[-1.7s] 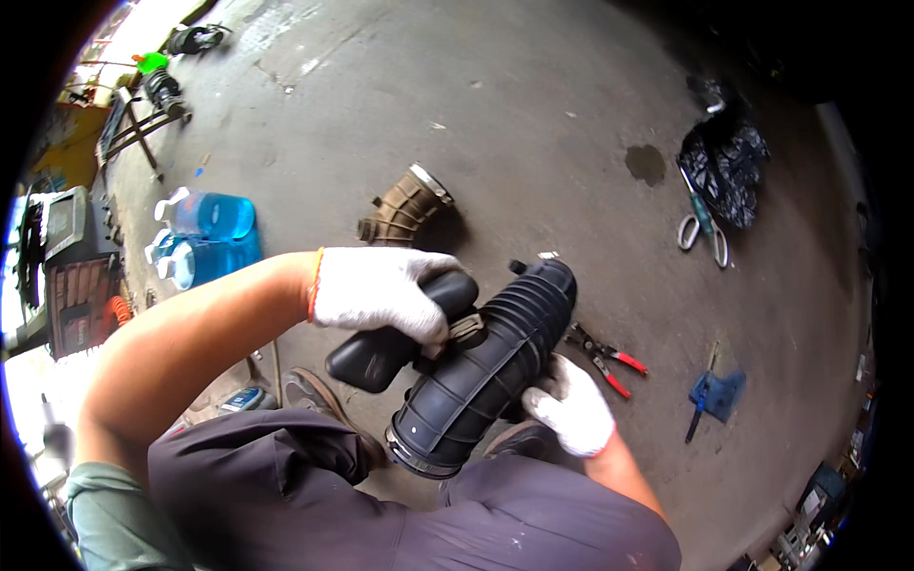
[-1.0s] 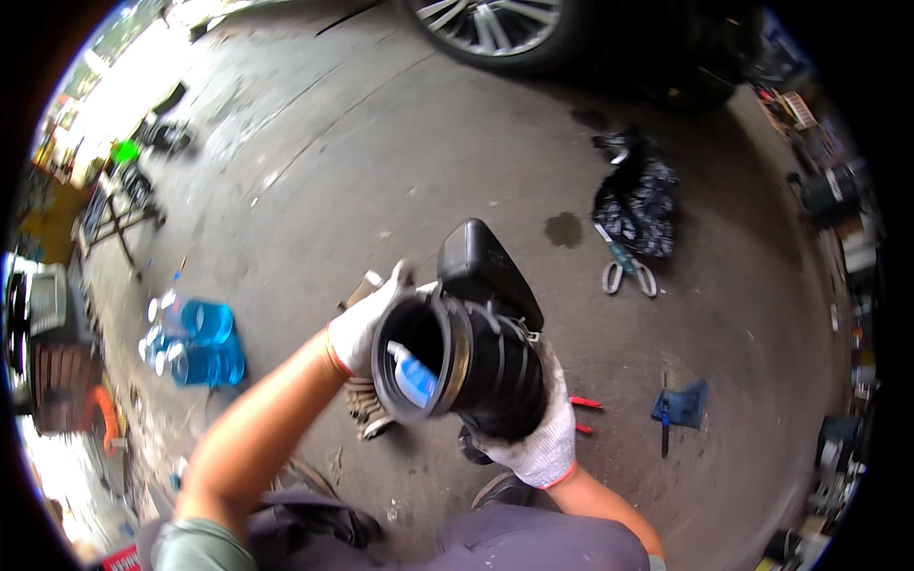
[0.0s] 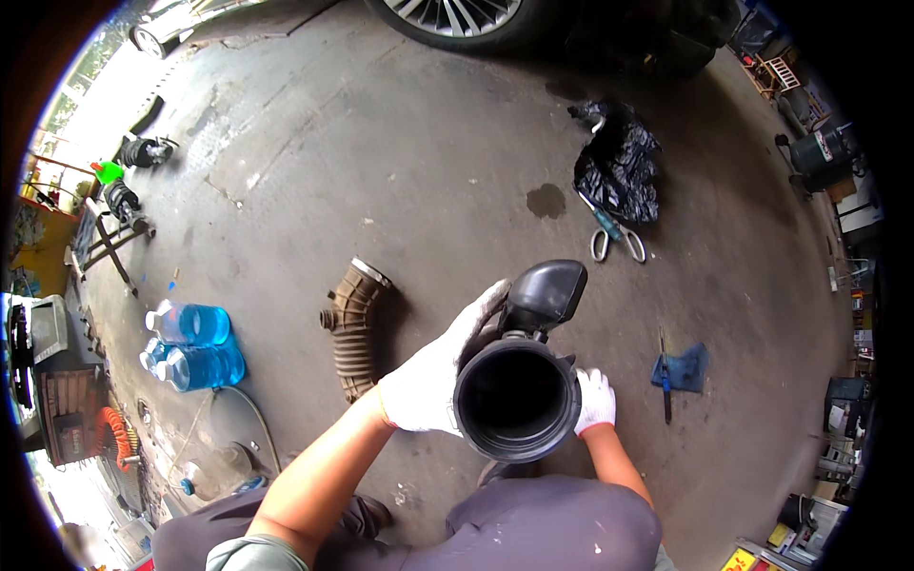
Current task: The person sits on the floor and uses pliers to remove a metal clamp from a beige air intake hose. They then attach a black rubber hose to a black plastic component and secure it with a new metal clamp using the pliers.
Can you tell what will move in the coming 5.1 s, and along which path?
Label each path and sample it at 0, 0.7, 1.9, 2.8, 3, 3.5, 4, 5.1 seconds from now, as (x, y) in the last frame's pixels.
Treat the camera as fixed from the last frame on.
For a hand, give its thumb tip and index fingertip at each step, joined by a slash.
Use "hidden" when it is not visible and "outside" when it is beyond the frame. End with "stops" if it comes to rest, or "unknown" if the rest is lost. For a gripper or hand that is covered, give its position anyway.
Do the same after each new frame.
black rubber intake hose with plastic resonator: (521, 364) (528, 381) (647, 343) (588, 358) (582, 369) (591, 357) (577, 370) (477, 373)
left hand: (494, 436)/(497, 288) (516, 450)/(476, 265) (477, 314)/(495, 302) (461, 337)/(478, 345) (446, 334)/(477, 340) (449, 350)/(477, 348) (442, 318)/(478, 339) (434, 282)/(446, 247)
right hand: (567, 400)/(576, 371) (509, 399)/(509, 354) (450, 291)/(460, 246) (474, 328)/(480, 295) (467, 320)/(475, 287) (458, 311)/(468, 278) (483, 318)/(493, 281) (488, 429)/(493, 359)

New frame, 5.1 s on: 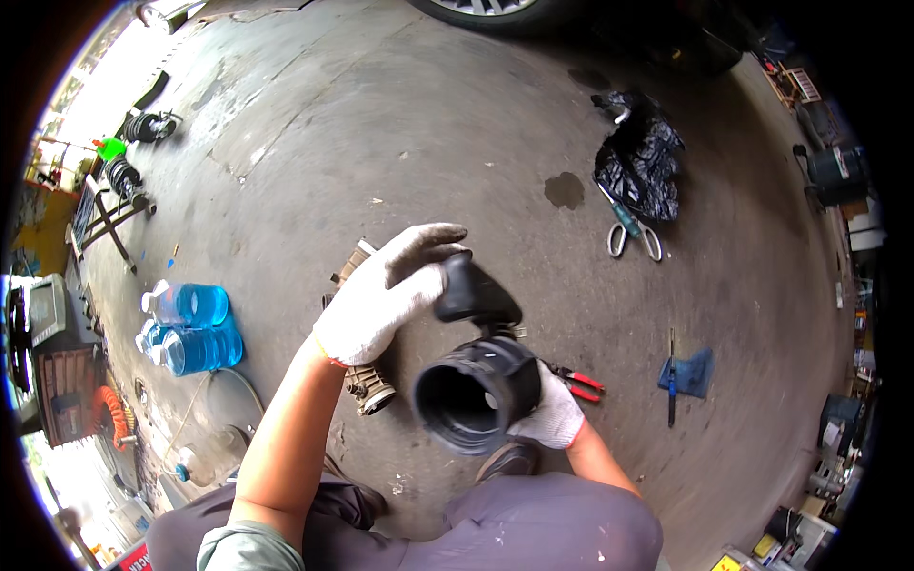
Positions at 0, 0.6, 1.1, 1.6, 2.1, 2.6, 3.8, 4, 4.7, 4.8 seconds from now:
black rubber intake hose with plastic resonator: (483, 368) (409, 417) (393, 420) (325, 360) (184, 317) hidden hidden hidden hidden hidden
red-handled hose clamp pliers: (571, 380) (571, 380) (560, 382) (542, 376) (449, 287) hidden hidden hidden hidden hidden
left hand: (447, 278)/(459, 237) (394, 371)/(411, 340) (389, 358)/(404, 342) (320, 265)/(368, 281) (137, 209)/(265, 183) unknown
right hand: (492, 426)/(501, 355) (431, 492)/(412, 436) (569, 415)/(583, 380) (542, 406)/(546, 403) (551, 384)/(495, 350) outside unknown

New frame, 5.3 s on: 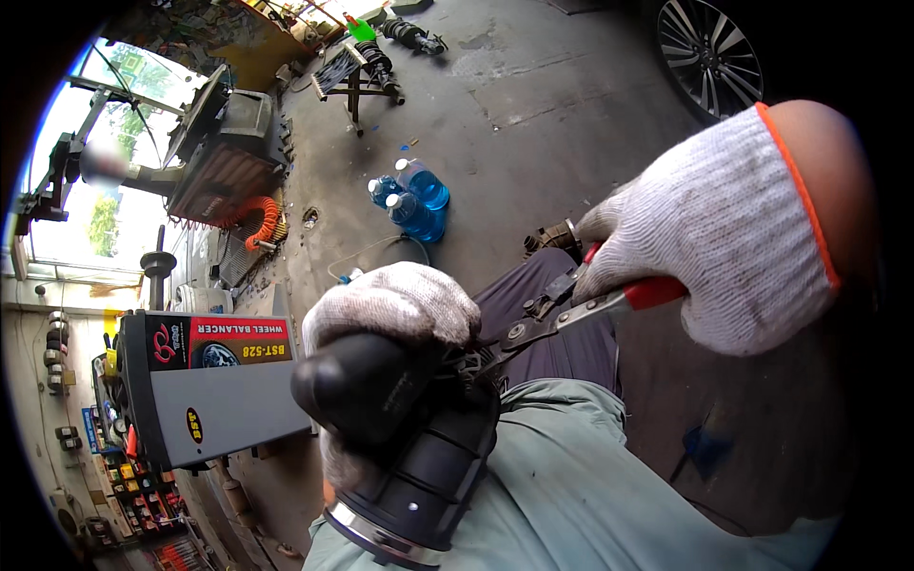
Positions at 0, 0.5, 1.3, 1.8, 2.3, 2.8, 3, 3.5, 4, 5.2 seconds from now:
black rubber intake hose with plastic resonator: (421, 435) (430, 427) (441, 414) (438, 395) (413, 383) (426, 370) (417, 379) (410, 396) (417, 388) (405, 381)
red-handled hose clamp pliers: (568, 307) (584, 368) (588, 373) (565, 402) (543, 415) (538, 427) (536, 427) (532, 427) (530, 427) (511, 414)
left hand: (379, 420)/(456, 360) (434, 419)/(484, 351) (422, 428)/(500, 340) (364, 390)/(478, 340) (357, 380)/(446, 361) (403, 345)/(466, 341) (389, 377)/(460, 352) (328, 369)/(410, 389) (355, 370)/(436, 379) (403, 390)/(428, 326)
right hand: (658, 351)/(576, 329) (685, 375)/(614, 363) (666, 371)/(613, 371) (591, 437)/(583, 386) (558, 438)/(556, 410) (562, 448)/(551, 424) (560, 449)/(547, 429) (567, 439)/(539, 419) (568, 440)/(542, 422) (553, 433)/(529, 411)

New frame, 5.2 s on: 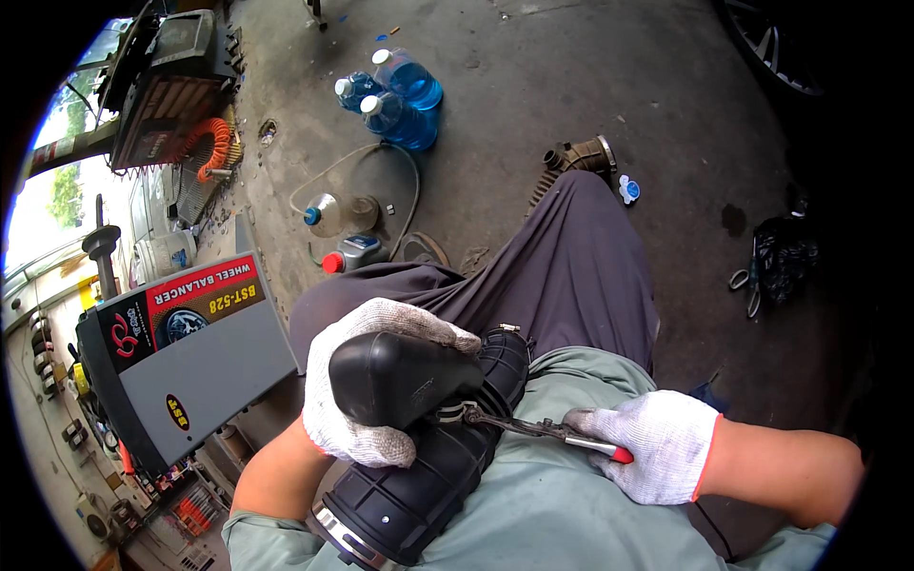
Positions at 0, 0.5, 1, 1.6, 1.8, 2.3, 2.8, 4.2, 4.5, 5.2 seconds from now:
black rubber intake hose with plastic resonator: (428, 443) (419, 428) (429, 431) (423, 437) (431, 434) (435, 447) (445, 443) (431, 451) (438, 427) (456, 436)
red-handled hose clamp pliers: (554, 433) (551, 438) (568, 426) (563, 441) (563, 447) (561, 459) (575, 439) (569, 440) (576, 394) (599, 394)
left hand: (430, 462)/(449, 337) (418, 359)/(457, 302) (446, 405)/(442, 306) (417, 359)/(453, 334) (438, 362)/(465, 331) (483, 366)/(496, 355) (475, 390)/(489, 350) (468, 434)/(513, 359) (469, 373)/(491, 330) (493, 380)/(512, 322)
right hand: (605, 463)/(575, 427) (600, 471)/(568, 426) (613, 455)/(581, 423) (619, 463)/(581, 428) (616, 471)/(578, 426) (612, 478)/(576, 437) (629, 454)/(594, 413) (616, 438)/(588, 406) (631, 403)/(593, 368) (660, 393)/(654, 371)

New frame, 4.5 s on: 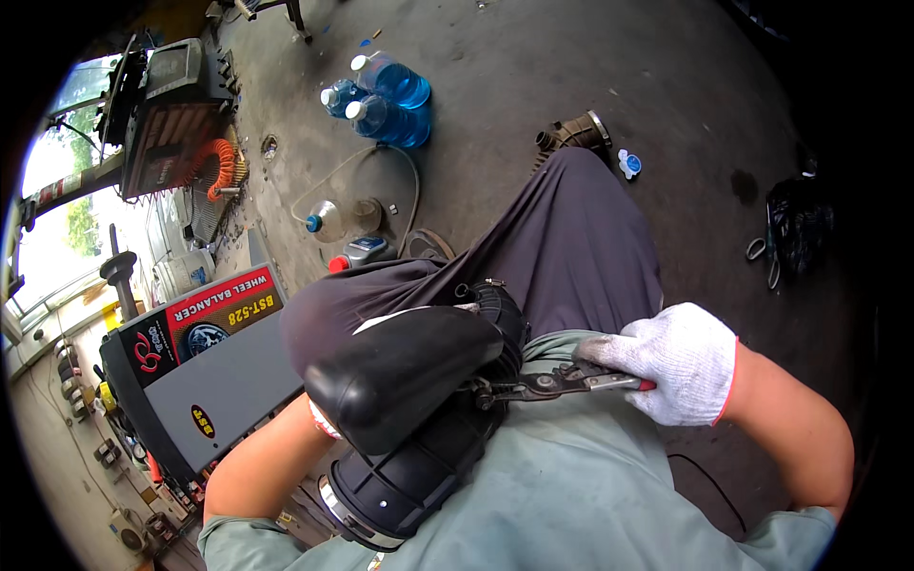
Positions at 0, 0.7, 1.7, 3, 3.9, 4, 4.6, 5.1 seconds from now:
black rubber intake hose with plastic resonator: (421, 421) (438, 429) (460, 422) (532, 399) (457, 385) (460, 389) (452, 372) (464, 381)
red-handled hose clamp pliers: (568, 381) (592, 380) (700, 271) hidden (674, 338) (668, 343) (695, 329) (658, 222)
left hand: (449, 365)/(472, 320) (473, 371)/(490, 309) (497, 387)/(511, 302) (558, 357)/(562, 321) (440, 325)/(475, 276) (445, 323)/(481, 277) (403, 316)/(456, 260) (432, 297)/(493, 264)
right hand: (630, 389)/(585, 352) (660, 376)/(652, 352) (726, 299)/(719, 284) (530, 282)/(541, 242) (659, 353)/(681, 327) (660, 352)/(681, 328) (676, 339)/(685, 329) (667, 268)/(676, 251)

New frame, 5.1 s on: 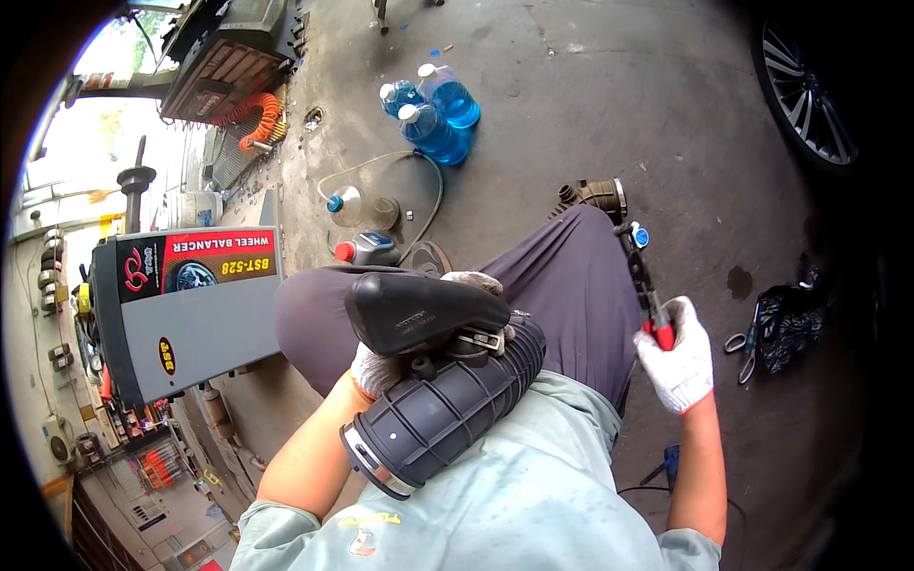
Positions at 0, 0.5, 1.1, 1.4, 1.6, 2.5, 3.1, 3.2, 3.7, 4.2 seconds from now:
black rubber intake hose with plastic resonator: (443, 378) (458, 389) (472, 402) (476, 397) (485, 400) (481, 410) (481, 403) (480, 404) (463, 405) (451, 401)
red-handled hose clamp pliers: (647, 293) (593, 394) (606, 402) (587, 409) (599, 413) (606, 414) (602, 411) (605, 408) (576, 410) (545, 419)
left hand: (438, 296)/(495, 286) (477, 314)/(507, 293) (513, 347)/(536, 306) (510, 339)/(528, 301) (515, 341)/(534, 306) (513, 373)/(533, 304) (513, 375)/(524, 290) (518, 373)/(529, 295) (482, 356)/(496, 331) (487, 339)/(500, 353)
right hand: (645, 335)/(656, 322) (612, 437)/(586, 418) (634, 433)/(616, 423) (595, 446)/(592, 432) (596, 461)/(604, 441) (619, 462)/(624, 412) (625, 447)/(633, 416) (632, 442)/(637, 412) (616, 440)/(614, 414) (588, 451)/(583, 425)

